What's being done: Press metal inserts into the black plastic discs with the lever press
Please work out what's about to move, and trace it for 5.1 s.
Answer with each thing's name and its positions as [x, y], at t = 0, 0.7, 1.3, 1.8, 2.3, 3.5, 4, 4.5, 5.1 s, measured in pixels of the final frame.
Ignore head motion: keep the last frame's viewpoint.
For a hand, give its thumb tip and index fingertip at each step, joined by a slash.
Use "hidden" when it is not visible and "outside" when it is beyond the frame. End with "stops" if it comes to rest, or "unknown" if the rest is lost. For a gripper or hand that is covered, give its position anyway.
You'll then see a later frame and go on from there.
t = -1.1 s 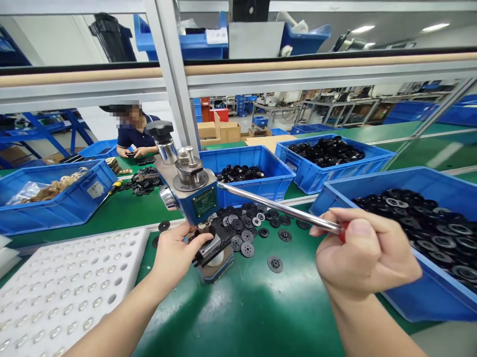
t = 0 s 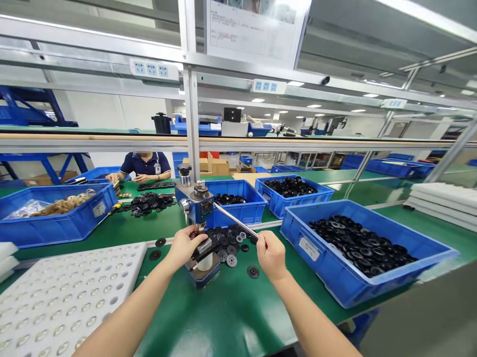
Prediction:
chrome press lever with red knob: [238, 222] [234, 223] [234, 225] [238, 220] [253, 172] stops
black disc and metal cylinder assembly: [198, 232] [199, 237] [198, 238] [199, 232] [220, 293] [216, 308] [223, 305] hidden hidden
left hand: [206, 232]/[203, 235] [207, 237]/[203, 238] [207, 237]/[203, 236] [210, 231]/[206, 233] [216, 293]/[216, 283] [215, 310]/[219, 307] [219, 308]/[220, 307] [220, 310]/[221, 311] [229, 316]/[229, 313]
right hand: [261, 235]/[255, 240] [242, 228]/[252, 241] [242, 227]/[252, 241] [242, 226]/[248, 235] [232, 309]/[232, 280] [217, 311]/[217, 307] [222, 310]/[217, 295] [237, 213]/[240, 201] [234, 272]/[235, 259]

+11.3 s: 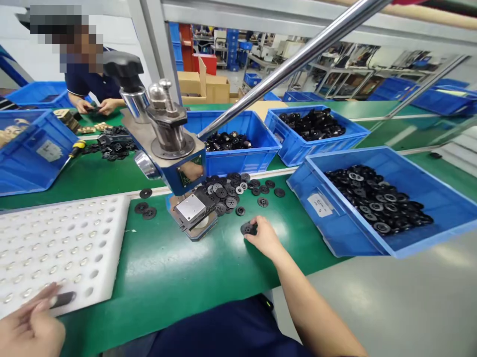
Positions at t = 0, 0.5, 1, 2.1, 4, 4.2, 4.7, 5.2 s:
large black plastic disc: [248, 229] [230, 247] [211, 251] [206, 256] [207, 258] [203, 260] [198, 257] [193, 258]
metal cylinder insert with shaft: hidden [166, 263] [201, 262] [200, 263] [200, 265] [195, 266] [192, 264] [188, 264]
small black plastic disc: [240, 211] [240, 211] [240, 211] [240, 211] [240, 211] [240, 211] [234, 229] [227, 240]
right hand: [247, 235]/[251, 226] [229, 246]/[228, 248] [212, 253]/[207, 249] [206, 287]/[205, 251] [219, 276]/[212, 255] [231, 234]/[231, 218] [232, 232]/[236, 224] [225, 248]/[225, 235]

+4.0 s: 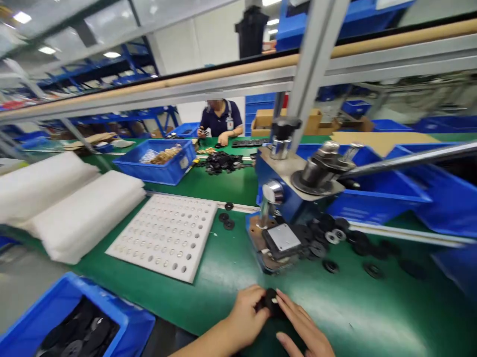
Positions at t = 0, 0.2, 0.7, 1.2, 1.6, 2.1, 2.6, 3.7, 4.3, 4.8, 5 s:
large black plastic disc: [272, 301] [268, 301] [266, 294] [260, 291] [261, 292] [265, 302] [267, 306] [265, 305] [264, 305] [269, 303] [272, 307]
metal cylinder insert with shaft: [261, 304] [258, 303] [258, 297] [255, 296] [256, 295] hidden hidden hidden hidden [259, 307] [261, 307]
small black plastic disc: [330, 267] [330, 267] [315, 285] [304, 295] [300, 298] [272, 305] [272, 308] [270, 307] [268, 307] [275, 303] [279, 308]
left hand: [273, 314]/[272, 313] [271, 307]/[271, 310] [270, 302]/[263, 310] [266, 301]/[263, 302] [268, 298]/[264, 302] [267, 305]/[271, 305] [268, 307]/[273, 307] [269, 311]/[274, 306] [262, 306]/[272, 306] [267, 308]/[268, 312] [273, 313]/[270, 310]
right hand: [285, 336]/[281, 302] [312, 291]/[314, 269] [309, 287]/[316, 279] [297, 303]/[300, 287] [293, 303]/[296, 290] [261, 313]/[266, 290] [260, 310]/[268, 299] [258, 312]/[268, 301] [258, 312]/[267, 302] [267, 309]/[274, 296] [298, 300]/[291, 290]

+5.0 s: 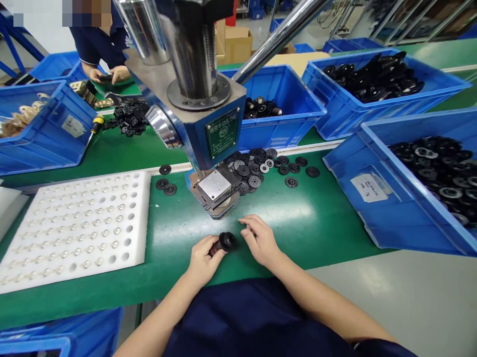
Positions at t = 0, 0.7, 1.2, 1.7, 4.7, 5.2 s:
chrome press lever with red knob: [279, 38] [279, 38] [279, 38] [279, 38] [348, 156] [318, 164]
large black plastic disc: [225, 241] [225, 239] [234, 237] [188, 209] hidden hidden
metal cylinder insert with shaft: [217, 246] [217, 245] [226, 242] [180, 207] [212, 183] [211, 180]
small black plastic disc: [230, 240] [230, 236] [239, 233] hidden hidden hidden
left hand: [226, 245]/[225, 244] [229, 245]/[227, 243] [236, 246]/[230, 238] [192, 213]/[187, 204] [224, 177]/[222, 181] [225, 178]/[220, 178]
right hand: [241, 229]/[237, 223] [247, 221]/[239, 224] [249, 222]/[246, 221] [247, 220]/[244, 224] [446, 173]/[412, 173] unknown

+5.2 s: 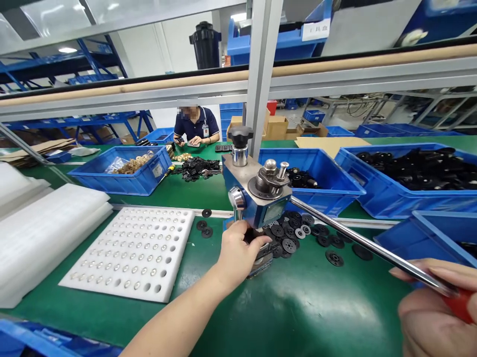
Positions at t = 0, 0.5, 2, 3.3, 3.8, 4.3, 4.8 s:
chrome press lever with red knob: [359, 248] [334, 246] [308, 227] [377, 151] stops
large black plastic disc: hidden hidden hidden [239, 306] [249, 320] [249, 319] [262, 331]
metal cylinder insert with shaft: [250, 235] [245, 235] [244, 234] [236, 312] [246, 326] [246, 322] [255, 328]
small black plastic disc: hidden hidden hidden [242, 306] [251, 319] [253, 320] [267, 332]
left hand: [262, 236]/[258, 234] [262, 236]/[257, 230] [260, 233]/[254, 228] [237, 298]/[233, 307] [249, 311]/[248, 332] [244, 300]/[253, 327] [257, 306]/[256, 336]

